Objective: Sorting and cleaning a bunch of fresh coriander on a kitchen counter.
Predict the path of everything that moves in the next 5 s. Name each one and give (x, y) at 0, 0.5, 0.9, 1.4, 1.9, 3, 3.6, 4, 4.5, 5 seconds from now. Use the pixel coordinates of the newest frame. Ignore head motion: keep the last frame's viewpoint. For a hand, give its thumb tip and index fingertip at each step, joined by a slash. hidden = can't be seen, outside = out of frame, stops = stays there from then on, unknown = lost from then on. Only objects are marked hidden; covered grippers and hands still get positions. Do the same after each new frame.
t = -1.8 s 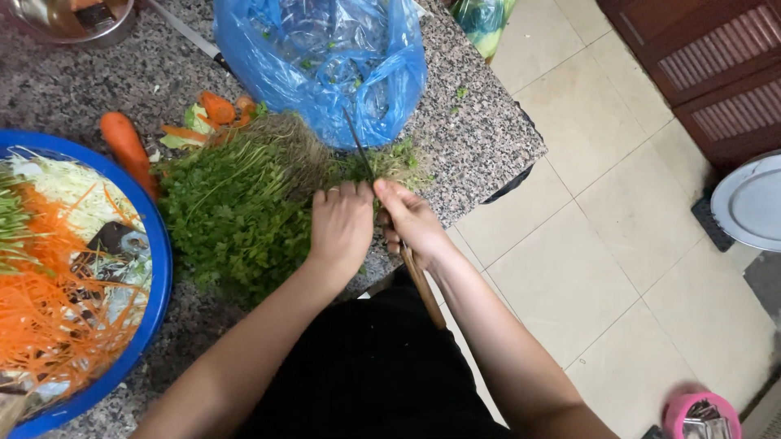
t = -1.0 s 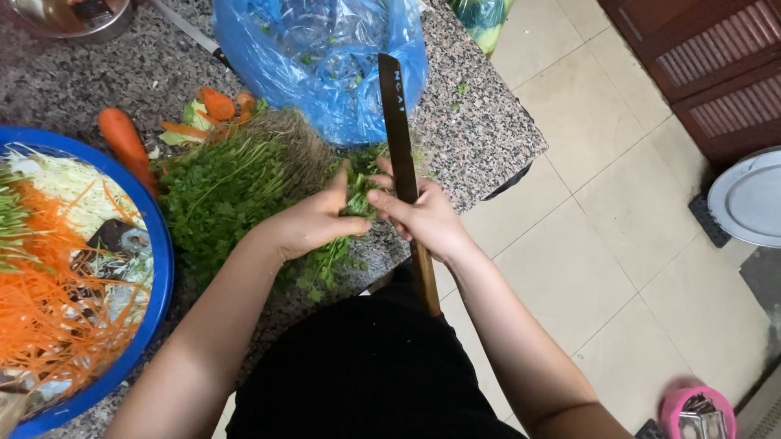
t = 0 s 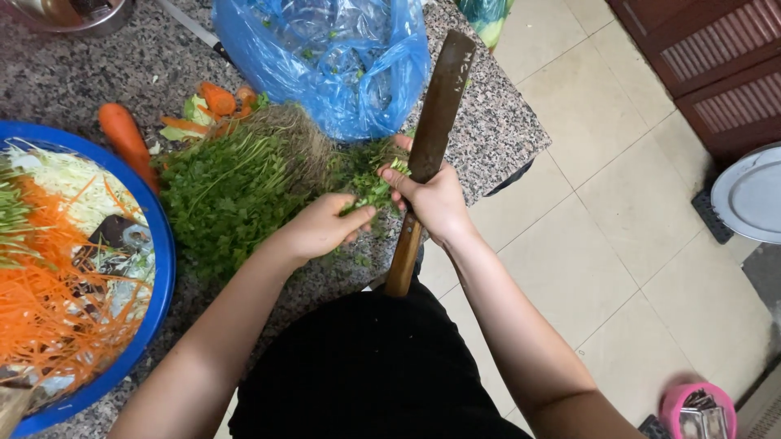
large knife with wooden handle: (425, 163) (455, 169) (449, 173) (448, 159) (422, 166) (414, 176) (439, 153) (448, 134) (432, 142) (433, 152)
small bunch of coriander: (364, 200) (334, 197) (326, 188) (320, 176) (337, 176) (356, 198) (366, 202) (393, 180) (384, 188) (347, 204)
left hand: (374, 213)/(368, 225) (348, 183)/(336, 181) (344, 180)/(331, 185) (337, 178)/(352, 172) (351, 170)/(367, 166) (367, 211)/(376, 195) (368, 231)/(371, 204) (351, 232)/(333, 204) (368, 185)/(367, 168) (353, 178)/(374, 181)
right hand: (385, 175)/(395, 140) (434, 159)/(440, 138) (433, 167)/(433, 143) (431, 150)/(420, 123) (378, 186)/(378, 176) (392, 167)/(382, 161) (398, 159)/(397, 125) (419, 145)/(426, 110) (404, 158)/(406, 120) (400, 154)/(397, 135)

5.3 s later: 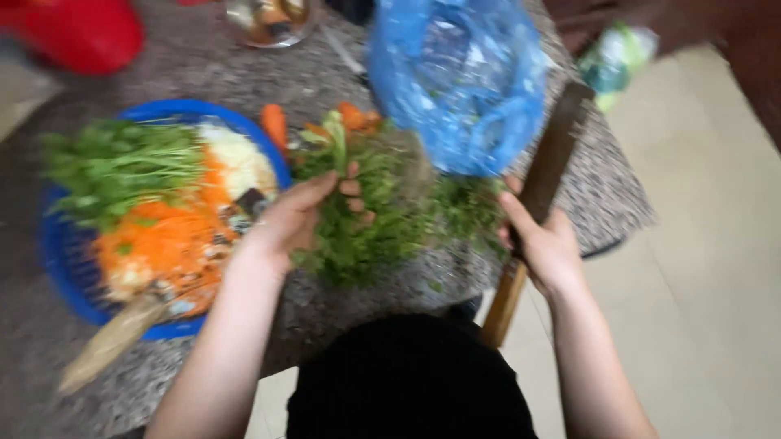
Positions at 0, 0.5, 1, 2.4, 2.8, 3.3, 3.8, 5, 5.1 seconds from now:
large knife with wooden handle: (532, 210) (516, 213) (520, 231) (490, 225) (487, 228) (471, 218) (434, 235) (503, 217) (496, 217)
small bunch of coriander: (337, 201) (139, 142) (139, 152) hidden hidden hidden hidden hidden hidden
thin coriander sprig: hidden hidden hidden (398, 235) (398, 234) (391, 221) (404, 233) (143, 136) (128, 132)
left hand: (329, 173)/(354, 168) (142, 148)/(144, 133) (174, 138)/(170, 109) (375, 252)/(377, 238) (392, 254)/(378, 235) (390, 227)/(388, 221) (406, 222)/(415, 225) (140, 149)/(143, 140) (128, 153)/(134, 143)
right hand: (504, 199)/(503, 181) (490, 201)/(491, 186) (503, 214)/(502, 197) (474, 230)/(466, 210) (470, 232)/(461, 213) (469, 225)/(460, 228) (445, 243)/(428, 212) (512, 188)/(497, 195) (507, 189)/(494, 200)

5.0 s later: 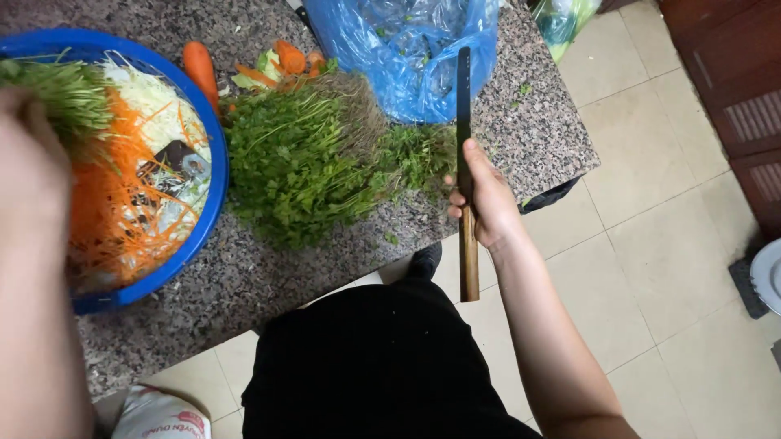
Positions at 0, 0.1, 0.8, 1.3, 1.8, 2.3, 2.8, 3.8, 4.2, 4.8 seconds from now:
large knife with wooden handle: (465, 174) (459, 174) (441, 181) (444, 195) (434, 175) (446, 168) (447, 164) (427, 162) (440, 164) (442, 161)
thin coriander sprig: (37, 104) (17, 99) hidden hidden hidden hidden hidden hidden hidden hidden
handful of coriander: hidden hidden (342, 198) (349, 198) (364, 201) (378, 194) (372, 196) (365, 199) (371, 194) (375, 192)
left hand: (36, 119)/(38, 108) (23, 125)/(28, 113) (287, 195)/(288, 182) (353, 220)/(344, 205) (365, 199)/(359, 185) (371, 199)/(370, 189) (369, 202)/(374, 190) (368, 198)/(368, 192) (365, 198)/(370, 201) (364, 196)/(367, 193)
right hand: (473, 143)/(458, 151) (468, 144)/(456, 157) (441, 160)/(432, 151) (440, 174)/(429, 164) (403, 191)/(408, 161) (403, 182)/(409, 177) (402, 185)/(411, 164) (390, 192)/(392, 197) (397, 184)/(400, 186) (398, 180)/(401, 187)

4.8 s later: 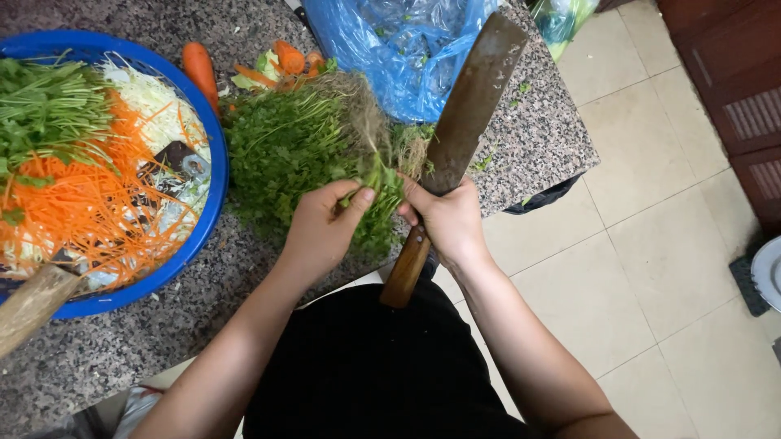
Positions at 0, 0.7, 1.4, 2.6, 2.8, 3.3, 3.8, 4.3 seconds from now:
large knife with wooden handle: (447, 161) (459, 157) (464, 159) (429, 183) (435, 182) (433, 192) (449, 173) (506, 167)
handful of coriander: (379, 191) (389, 191) (401, 191) (385, 160) (390, 160) (395, 165) (393, 173) (392, 192)
left hand: (368, 195)/(371, 192) (373, 201)/(378, 187) (412, 212)/(413, 195) (387, 169)/(389, 158) (388, 177)/(393, 157) (402, 165)/(402, 159) (399, 171)/(395, 171) (406, 158)/(409, 173)
right hand: (402, 180)/(405, 186) (411, 175)/(408, 171) (419, 178)/(417, 179) (419, 183)/(418, 172) (424, 181)/(415, 172) (428, 164)/(423, 175) (448, 149)/(433, 155) (490, 150)/(541, 150)

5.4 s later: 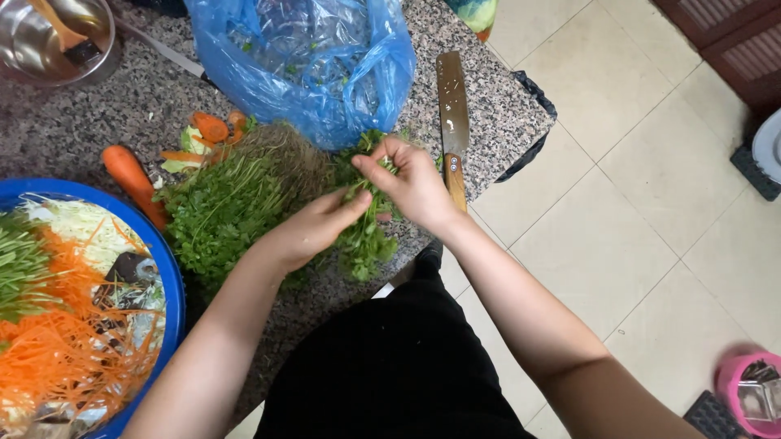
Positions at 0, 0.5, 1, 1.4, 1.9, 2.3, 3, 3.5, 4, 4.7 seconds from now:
handful of coriander: (365, 219) (364, 219) (366, 218) (363, 214) (352, 209) (353, 211) (353, 204) (346, 201) (346, 201) (287, 238)
left hand: (362, 192)/(365, 179) (335, 170)/(360, 179) (362, 198)/(384, 217) (372, 200)/(384, 221) (359, 192)/(363, 209) (360, 194)/(362, 209) (355, 191)/(367, 206) (342, 180)/(364, 189) (348, 200)/(371, 195) (283, 245)/(288, 224)
right hand: (359, 163)/(373, 173) (358, 168)/(375, 177) (362, 169)/(376, 176) (365, 164)/(377, 169) (443, 98)/(429, 126) (433, 105)/(423, 131) (418, 125)/(404, 139) (370, 183)/(369, 180) (400, 170)/(400, 154) (372, 172)/(351, 180)

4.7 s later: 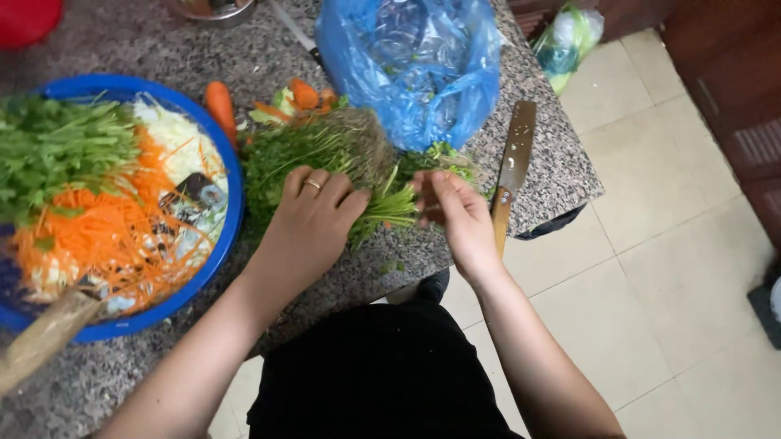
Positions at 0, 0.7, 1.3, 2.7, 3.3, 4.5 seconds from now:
handful of coriander: (356, 207) (364, 204) (373, 221) (46, 144) (27, 145) hidden
left hand: (348, 213)/(360, 196) (362, 229)/(367, 206) (390, 220)/(382, 207) (104, 177)/(48, 94) (265, 181)/(275, 173) (346, 226)/(340, 199)
right hand: (442, 177)/(417, 179) (459, 164)/(464, 134) (398, 219)/(401, 207) (418, 208)/(421, 191) (465, 191)/(465, 180) (384, 236)/(379, 229)

